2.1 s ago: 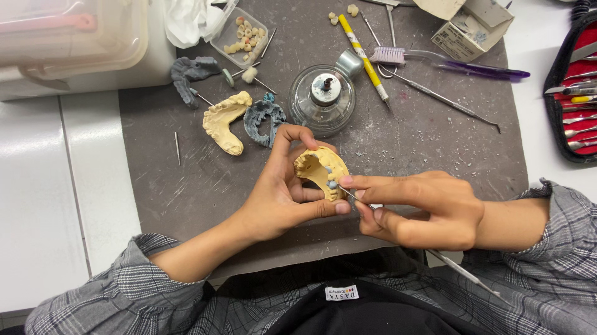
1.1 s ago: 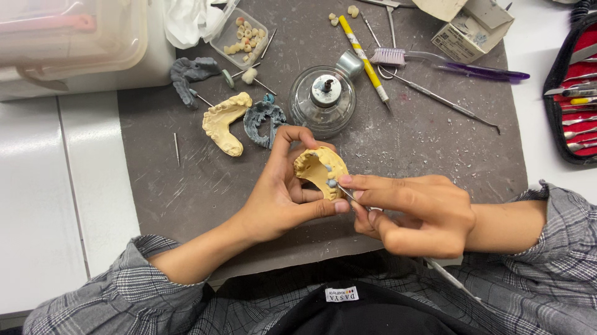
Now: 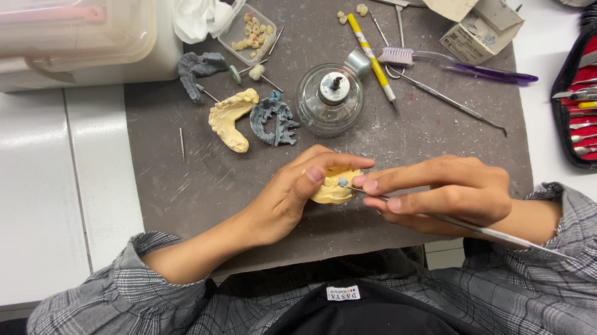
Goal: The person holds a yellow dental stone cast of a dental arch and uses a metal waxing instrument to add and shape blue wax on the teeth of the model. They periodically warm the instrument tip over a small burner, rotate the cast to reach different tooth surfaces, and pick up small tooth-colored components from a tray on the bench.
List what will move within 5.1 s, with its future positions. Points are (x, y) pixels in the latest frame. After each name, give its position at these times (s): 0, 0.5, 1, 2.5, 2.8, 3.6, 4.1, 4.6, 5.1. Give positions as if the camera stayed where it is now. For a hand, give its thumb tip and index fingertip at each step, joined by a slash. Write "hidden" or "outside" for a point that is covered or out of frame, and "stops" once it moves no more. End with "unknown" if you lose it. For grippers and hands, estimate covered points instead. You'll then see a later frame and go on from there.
yellow dental cast with blue wax teeth: (335, 184) (331, 172) (330, 171) (327, 182) (331, 181) (352, 190) (345, 195) (338, 207) (363, 227)
metal waxing instrument: (457, 221) (459, 223) (455, 217) (446, 236) (450, 235) (496, 253) (491, 257) (469, 257) (494, 263)
left hand: (315, 169)/(362, 167) (320, 163)/(354, 153) (320, 163)/(351, 152) (343, 216)/(335, 157) (348, 216)/(337, 156) (372, 227)/(359, 163) (363, 235)/(354, 170) (350, 246)/(353, 184) (364, 276)/(380, 197)
right hand: (374, 207)/(388, 198) (366, 193)/(394, 193) (362, 189)/(388, 188) (354, 204)/(381, 207) (358, 204)/(381, 206) (386, 214)/(418, 217) (379, 219)/(403, 221) (370, 231)/(392, 231) (406, 234)/(421, 224)

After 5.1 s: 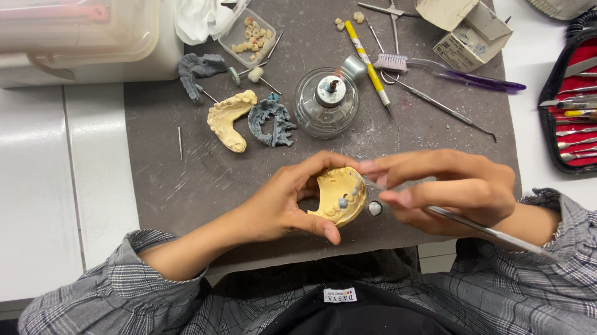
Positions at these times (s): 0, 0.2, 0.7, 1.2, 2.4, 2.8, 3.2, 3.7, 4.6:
yellow dental cast with blue wax teeth: (340, 195) (338, 197) (318, 202) (317, 202) (262, 215) (282, 222) (285, 210) (327, 207) (327, 207)
metal waxing instrument: (462, 220) (440, 239) (428, 242) (440, 244) (377, 223) (378, 215) (375, 183) (386, 161) (384, 160)
left hand: (338, 241)/(359, 169) (330, 247)/(358, 171) (310, 261)/(334, 170) (316, 263)/(331, 168) (261, 238)/(263, 181) (267, 258)/(274, 201) (273, 233)/(283, 185) (288, 230)/(291, 181) (288, 236)/(297, 188)
right hand: (380, 198)/(393, 184) (360, 204)/(340, 220) (353, 211)/(333, 229) (371, 217)/(353, 223) (324, 199)/(336, 183) (329, 201)/(324, 190) (326, 185)/(327, 177) (365, 150)/(365, 136) (356, 151)/(368, 134)

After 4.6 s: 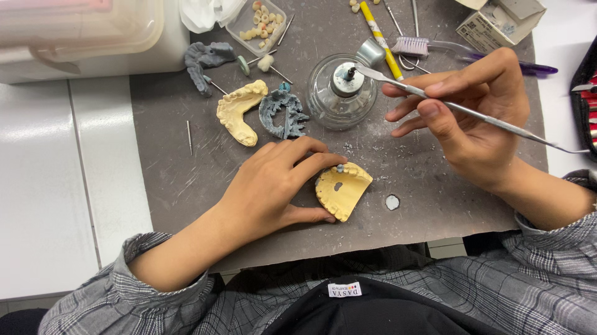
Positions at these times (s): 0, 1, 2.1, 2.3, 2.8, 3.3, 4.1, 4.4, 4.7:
metal waxing instrument: (471, 113) (541, 158) (532, 281) (532, 270) (538, 274) outside (551, 217) stops
small blue wax piece: (294, 120) (317, 137) (346, 211) (350, 212) (360, 220) (357, 210) (343, 204) (345, 208) (346, 210)
left hand: (327, 219)/(340, 160) (319, 167)/(325, 151) (331, 296)/(351, 294) (340, 293)/(359, 289) (355, 285)/(376, 294) (343, 282)/(373, 281) (320, 265)/(350, 277) (324, 261)/(343, 271) (328, 259)/(344, 270)
right hand: (427, 103)/(447, 78) (493, 147)/(514, 124) (471, 273)/(485, 258) (473, 263)/(487, 251) (478, 268)/(493, 252) (550, 199)/(586, 182) (501, 196)/(537, 184) stops

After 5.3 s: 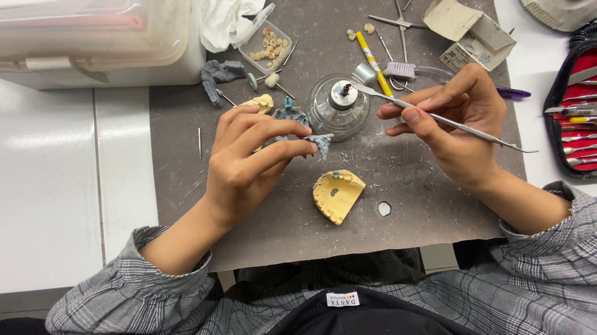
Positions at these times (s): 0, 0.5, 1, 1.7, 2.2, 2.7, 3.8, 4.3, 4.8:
yellow dental cast with blue wax teeth: (338, 195) (338, 195) (338, 195) (338, 195) (330, 186) (346, 176) (348, 171) stops
metal waxing instrument: (443, 120) (433, 141) (412, 171) (418, 163) (426, 139) (449, 148) (445, 156) stops
small blue wax piece: (320, 142) (316, 146) (312, 145) (295, 125) stops
left hand: (299, 151)/(307, 147) (292, 157)/(304, 153) (289, 155)/(298, 151) (306, 186)/(305, 155) (328, 214)/(329, 158) (343, 202)/(344, 145) (347, 193)/(348, 140) stops
right hand: (414, 108)/(435, 99) (405, 126)/(422, 121) (378, 169)/(385, 160) (388, 167)/(390, 155) (386, 154)/(400, 138) (406, 152)/(427, 133) (401, 159)/(418, 151) stops

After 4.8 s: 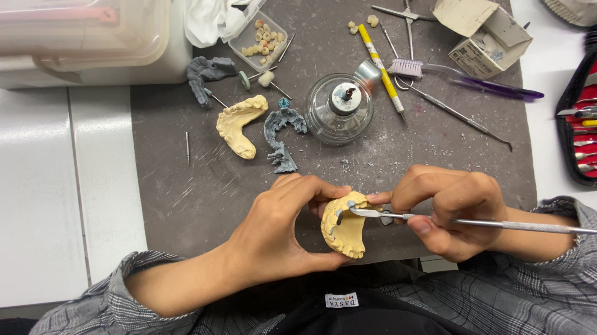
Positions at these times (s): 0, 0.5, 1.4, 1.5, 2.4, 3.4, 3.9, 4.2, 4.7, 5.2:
left hand: (345, 258)/(344, 192) (346, 260)/(344, 193) (344, 259)/(343, 193) (344, 258)/(343, 194) (340, 261)/(339, 195) (335, 263)/(334, 194) (336, 264)/(335, 195) (337, 264)/(334, 195) (336, 266)/(334, 195) (340, 271)/(337, 195)
right hand: (414, 215)/(438, 214) (411, 215)/(436, 214) (412, 215)/(435, 213) (411, 216)/(434, 211) (406, 214)/(440, 220) (405, 215)/(434, 222) (402, 216)/(423, 211) (403, 215)/(423, 211) (400, 213)/(431, 221) (406, 208)/(433, 215)

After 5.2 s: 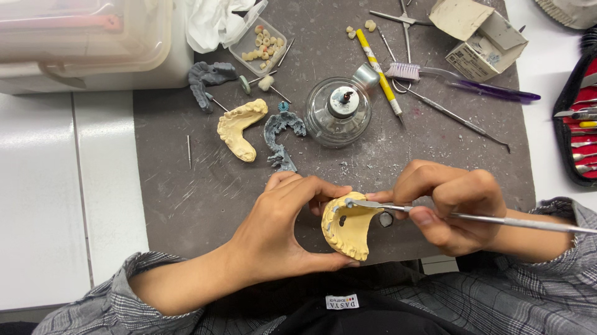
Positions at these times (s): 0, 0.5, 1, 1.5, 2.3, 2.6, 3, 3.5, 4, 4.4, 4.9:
yellow dental cast with blue wax teeth: (348, 224) (355, 217) (357, 227) (355, 228) (363, 188) (366, 185) (360, 192) stops
metal waxing instrument: (476, 218) (482, 142) (468, 145) (459, 141) (476, 151) (478, 189) (469, 217) stops
left hand: (348, 267)/(346, 194) (356, 260)/(353, 177) (356, 269)/(355, 187) (354, 275)/(354, 189) (365, 235)/(364, 155) (377, 223)/(359, 155) (369, 229)/(351, 166) stops
right hand: (413, 206)/(440, 213) (435, 122)/(466, 107) (427, 130)/(457, 111) (422, 126)/(451, 106) (426, 156)/(427, 140) (423, 192)/(440, 170) (404, 198)/(431, 189) (397, 195)/(428, 182) (398, 197)/(427, 184) stops

